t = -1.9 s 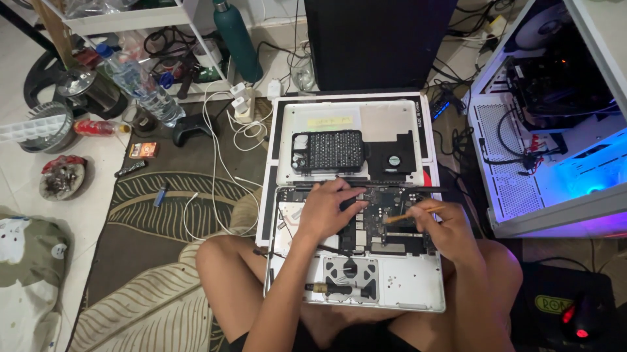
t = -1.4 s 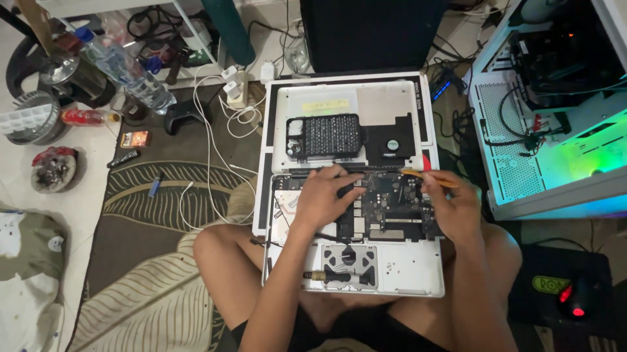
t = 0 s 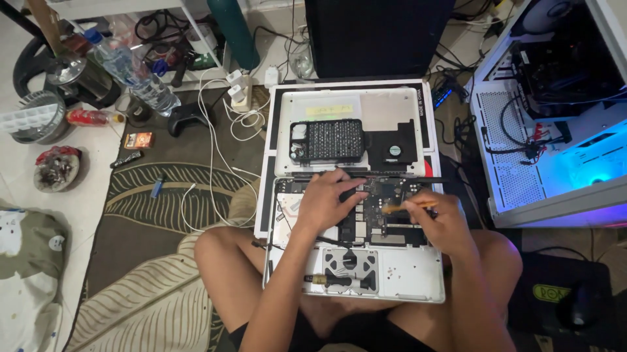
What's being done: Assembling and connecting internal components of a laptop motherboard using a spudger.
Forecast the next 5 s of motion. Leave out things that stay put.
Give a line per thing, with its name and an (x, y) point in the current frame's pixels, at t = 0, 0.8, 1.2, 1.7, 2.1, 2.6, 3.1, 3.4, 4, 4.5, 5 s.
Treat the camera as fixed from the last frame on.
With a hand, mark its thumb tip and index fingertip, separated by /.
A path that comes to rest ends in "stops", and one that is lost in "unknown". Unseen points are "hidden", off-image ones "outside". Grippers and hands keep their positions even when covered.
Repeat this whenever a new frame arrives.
small orange-handled brush: (409, 206) (399, 212) (394, 200) (393, 208) (393, 212) (395, 216) (394, 210) (398, 204) (391, 220) (394, 231) (401, 208)
right hand: (404, 205)/(405, 215) (398, 208)/(395, 218) (390, 203)/(384, 203) (389, 209)/(386, 214) (390, 211)/(388, 221) (393, 214)/(392, 227) (392, 210)/(389, 220) (397, 206)/(393, 212) (389, 222)/(386, 229) (390, 225)/(393, 240) (400, 211)/(398, 219)

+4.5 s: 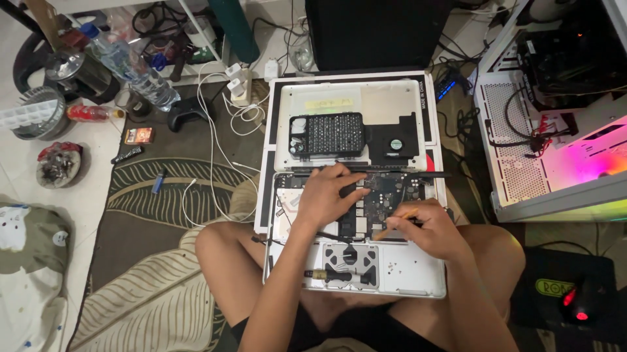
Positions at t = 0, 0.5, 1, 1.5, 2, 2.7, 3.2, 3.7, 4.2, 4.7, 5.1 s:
small orange-handled brush: (395, 225) (402, 202) (401, 195) (408, 196) (410, 201) (413, 190) (412, 198) (413, 190) (418, 187) (412, 184) (407, 196)
right hand: (391, 220)/(394, 234) (402, 205)/(400, 213) (397, 198)/(393, 203) (406, 196)/(404, 203) (407, 197)/(408, 208) (410, 192)/(408, 199) (410, 193)/(410, 208) (410, 192)/(408, 194) (416, 188)/(411, 191) (409, 188)/(404, 188) (405, 196)/(402, 204)

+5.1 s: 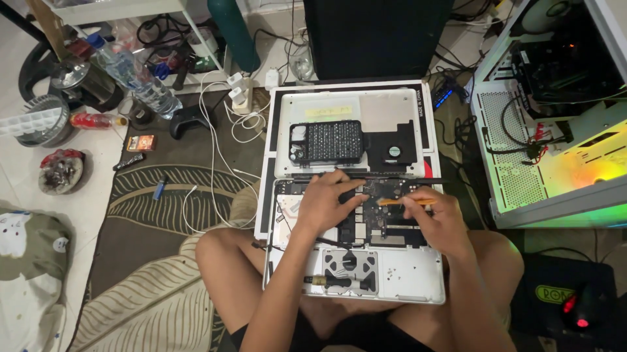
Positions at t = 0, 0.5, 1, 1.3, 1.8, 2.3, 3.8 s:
small orange-handled brush: (406, 201) (494, 171) (468, 166) (457, 161) (447, 161) (440, 162) (457, 170)
black laptop motherboard: (396, 211) (396, 211) (396, 211) (396, 211) (373, 199) (375, 197) (370, 203)
left hand: (363, 199)/(365, 185) (363, 197)/(362, 181) (328, 175)/(333, 172) (290, 172)/(294, 166) (303, 182)/(304, 174) (309, 179)/(306, 173) (351, 178)/(355, 169)
right hand: (403, 201)/(400, 209) (497, 172)/(493, 168) (471, 160)/(466, 159) (459, 158)/(456, 156) (443, 161)/(443, 157) (430, 165)/(431, 160) (449, 171)/(449, 168)

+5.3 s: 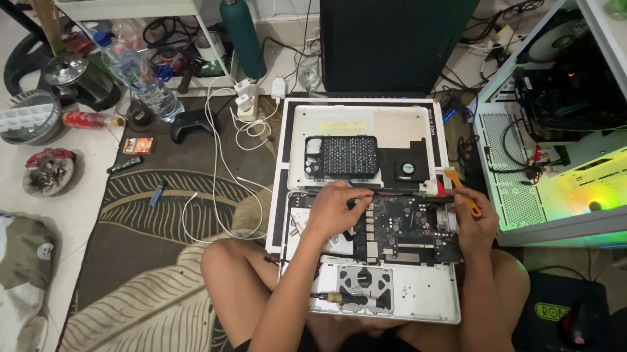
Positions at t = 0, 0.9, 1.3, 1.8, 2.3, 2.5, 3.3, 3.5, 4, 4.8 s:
right hand: (457, 195)/(457, 192) (456, 198)/(456, 192) (457, 196)/(456, 191) (457, 195)/(454, 191) (456, 197)/(456, 191) (458, 196)/(459, 191) (473, 193)/(469, 190) stops

